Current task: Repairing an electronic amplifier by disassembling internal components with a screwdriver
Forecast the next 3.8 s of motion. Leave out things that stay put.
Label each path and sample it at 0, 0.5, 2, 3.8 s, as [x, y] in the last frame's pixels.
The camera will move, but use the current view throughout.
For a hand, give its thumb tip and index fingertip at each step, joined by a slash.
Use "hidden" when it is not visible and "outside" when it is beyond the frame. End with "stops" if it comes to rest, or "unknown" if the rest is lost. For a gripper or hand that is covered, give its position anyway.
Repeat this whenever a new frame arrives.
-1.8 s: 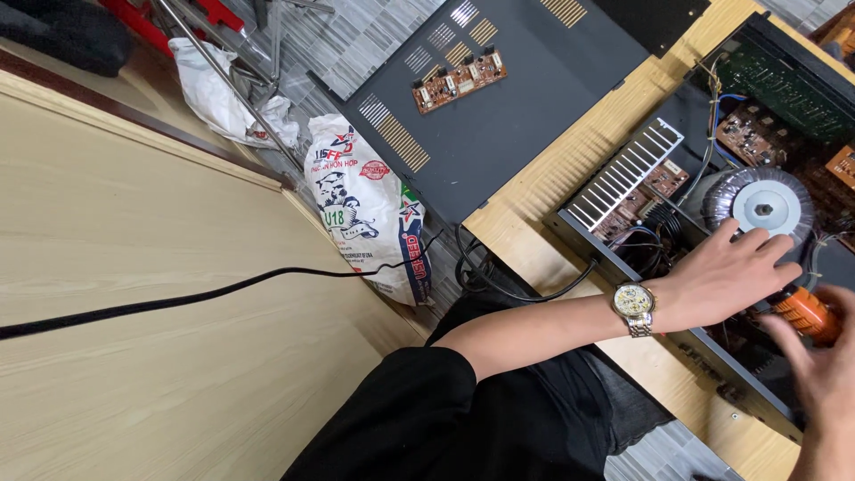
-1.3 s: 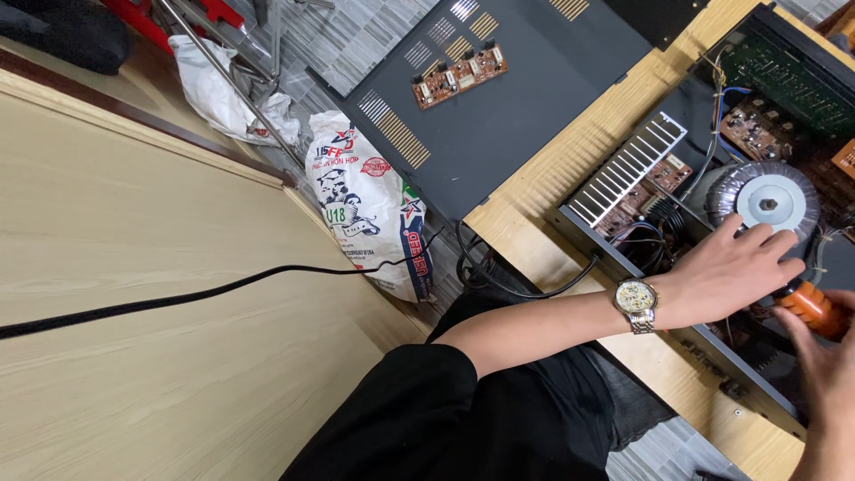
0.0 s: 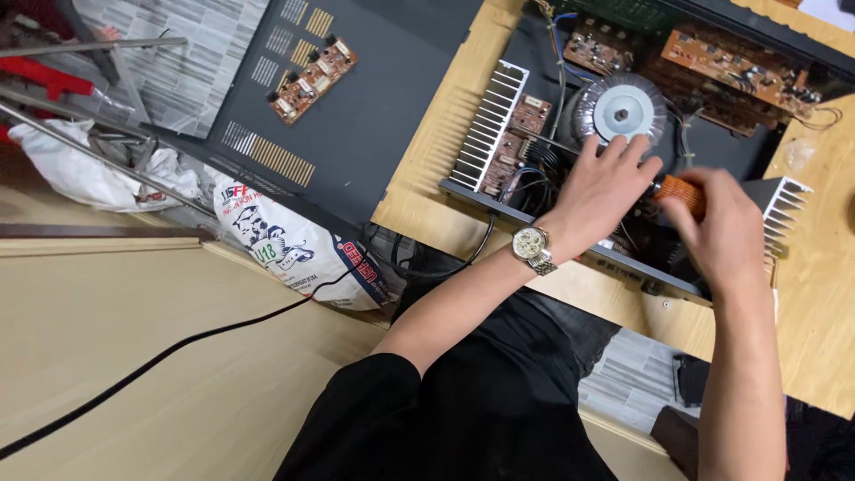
orange-handled screwdriver: [655, 186] [653, 188] [665, 177] [626, 175]
left hand: [615, 185]/[646, 170] [621, 179]/[648, 168] [633, 176]/[668, 168] unknown
right hand: [665, 200]/[682, 174] [656, 211]/[695, 178] [686, 185]/[695, 185] [640, 201]/[679, 182]

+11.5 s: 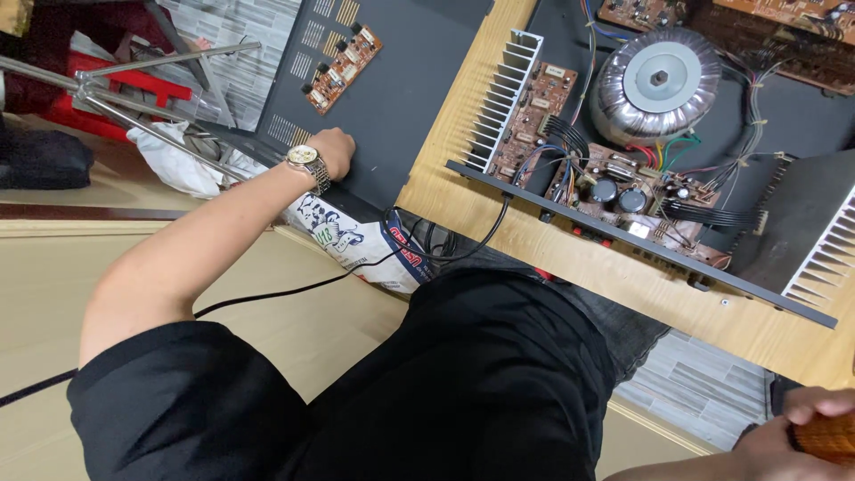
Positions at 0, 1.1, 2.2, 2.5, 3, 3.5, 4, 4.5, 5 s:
orange-handled screwdriver: [826, 436] outside [548, 268] [516, 272] [517, 274] [509, 273] [509, 287] [502, 295] [493, 297]
small metal screw: hidden hidden [450, 131] [433, 147] [433, 152] [424, 149] [425, 166] [432, 170] [412, 165]
left hand: [335, 159]/[337, 160] [340, 183]/[334, 158] [419, 114]/[412, 72] [431, 131]/[428, 93] [430, 133]/[425, 103] [422, 132]/[410, 101] [421, 153]/[425, 122] [436, 158]/[446, 145] [416, 157]/[435, 156]
right hand: [831, 413]/outside [840, 453]/[841, 414] [565, 327]/[568, 291] [554, 326]/[556, 289] [552, 325]/[553, 292] [549, 323]/[551, 292] [555, 330]/[532, 306] [540, 352]/[509, 328] [536, 350]/[506, 334]

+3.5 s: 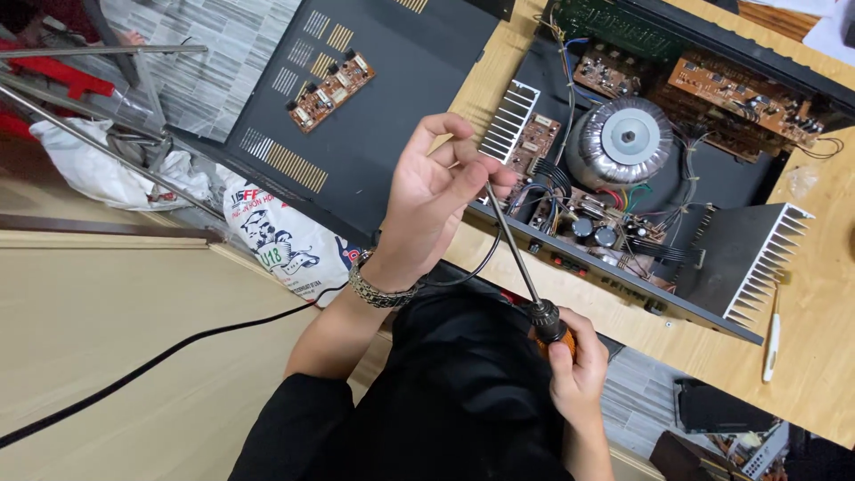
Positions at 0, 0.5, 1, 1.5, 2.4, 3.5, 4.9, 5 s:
orange-handled screwdriver: [534, 297] [536, 310] [534, 316] [529, 318] [600, 308] [619, 327] [762, 306] [761, 306]
long brown circuit board: [330, 91] [330, 91] [330, 91] [330, 91] [331, 91] [692, 147] [738, 206] [753, 213]
small metal screw: [486, 180] [476, 198] [489, 200] [483, 195] [622, 184] [669, 241] [776, 217] [778, 217]
left hand: [486, 165]/[470, 136] [491, 185]/[483, 156] [504, 190]/[508, 178] [491, 188]/[500, 188] [296, 79]/[293, 84] [669, 85]/[693, 94] [727, 179]/[735, 179] [730, 166]/[748, 189]
right hand: [557, 343]/[549, 314] [567, 349]/[537, 327] [561, 370]/[520, 349] [558, 368]/[518, 354] [602, 364]/[573, 334] [619, 363]/[583, 351] [755, 322]/[789, 334] [813, 332]/[837, 339]

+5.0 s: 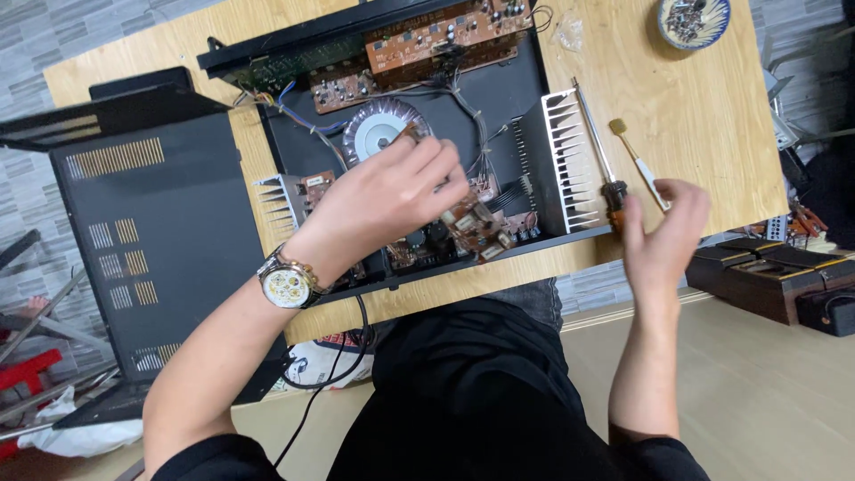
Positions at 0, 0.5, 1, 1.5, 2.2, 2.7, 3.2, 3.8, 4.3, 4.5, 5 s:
long brown circuit board: [457, 200] [539, 197] [553, 178] [535, 163] [482, 167] [474, 168] [466, 167] [447, 164] [452, 155] [457, 153] [492, 156]
black ribbon cable with connector: [508, 195] [512, 193] [517, 192] [512, 200] [477, 195] [474, 196] [468, 196] [457, 191] [461, 206] [466, 202] [477, 192]
left hand: [422, 161]/[444, 177] [549, 166]/[558, 161] [528, 189]/[517, 195] [510, 186]/[511, 204] [477, 197]/[475, 212] [476, 196]/[476, 210] [471, 194]/[473, 211] [466, 188]/[464, 207] [467, 173]/[473, 185] [480, 177]/[477, 145] [492, 163]/[471, 168]
right hand: [635, 194]/[657, 185] [569, 206]/[523, 192] [556, 209]/[539, 182] [525, 193]/[538, 175] [497, 185]/[501, 155] [515, 177]/[490, 153] [500, 180]/[476, 151] [480, 189]/[463, 151] [490, 169]/[462, 145] [478, 169]/[460, 138] [629, 141]/[608, 122]

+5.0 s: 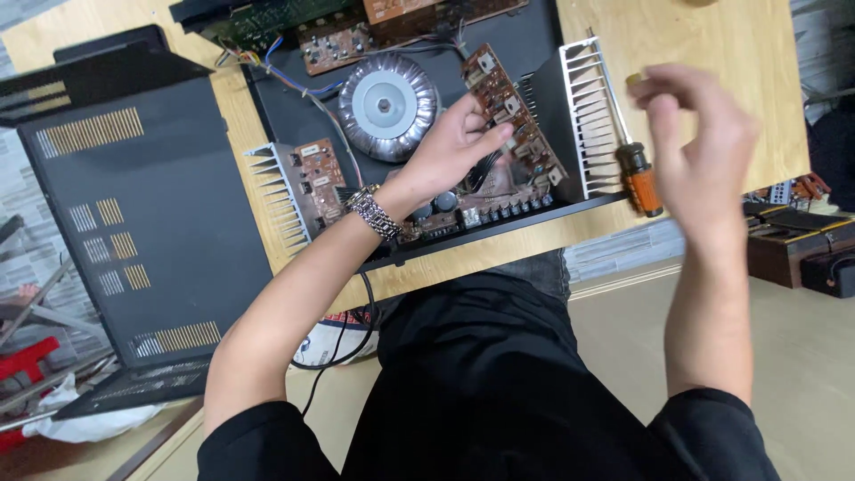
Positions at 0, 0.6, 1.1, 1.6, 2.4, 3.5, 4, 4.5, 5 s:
long brown circuit board: [514, 118] [529, 138] [531, 136] stops
left hand: [509, 127]/[486, 134] [541, 140]/[508, 131] [541, 138]/[508, 135] [533, 140]/[509, 138] [518, 129]/[505, 132] stops
right hand: [668, 96]/[644, 75] [590, 32]/[610, 32] [593, 28]/[601, 25] [593, 11]/[600, 20] [562, 161]/[555, 152] [582, 176]/[565, 193] [568, 182]/[559, 195] [560, 187]/[554, 199] [576, 189]/[564, 191]

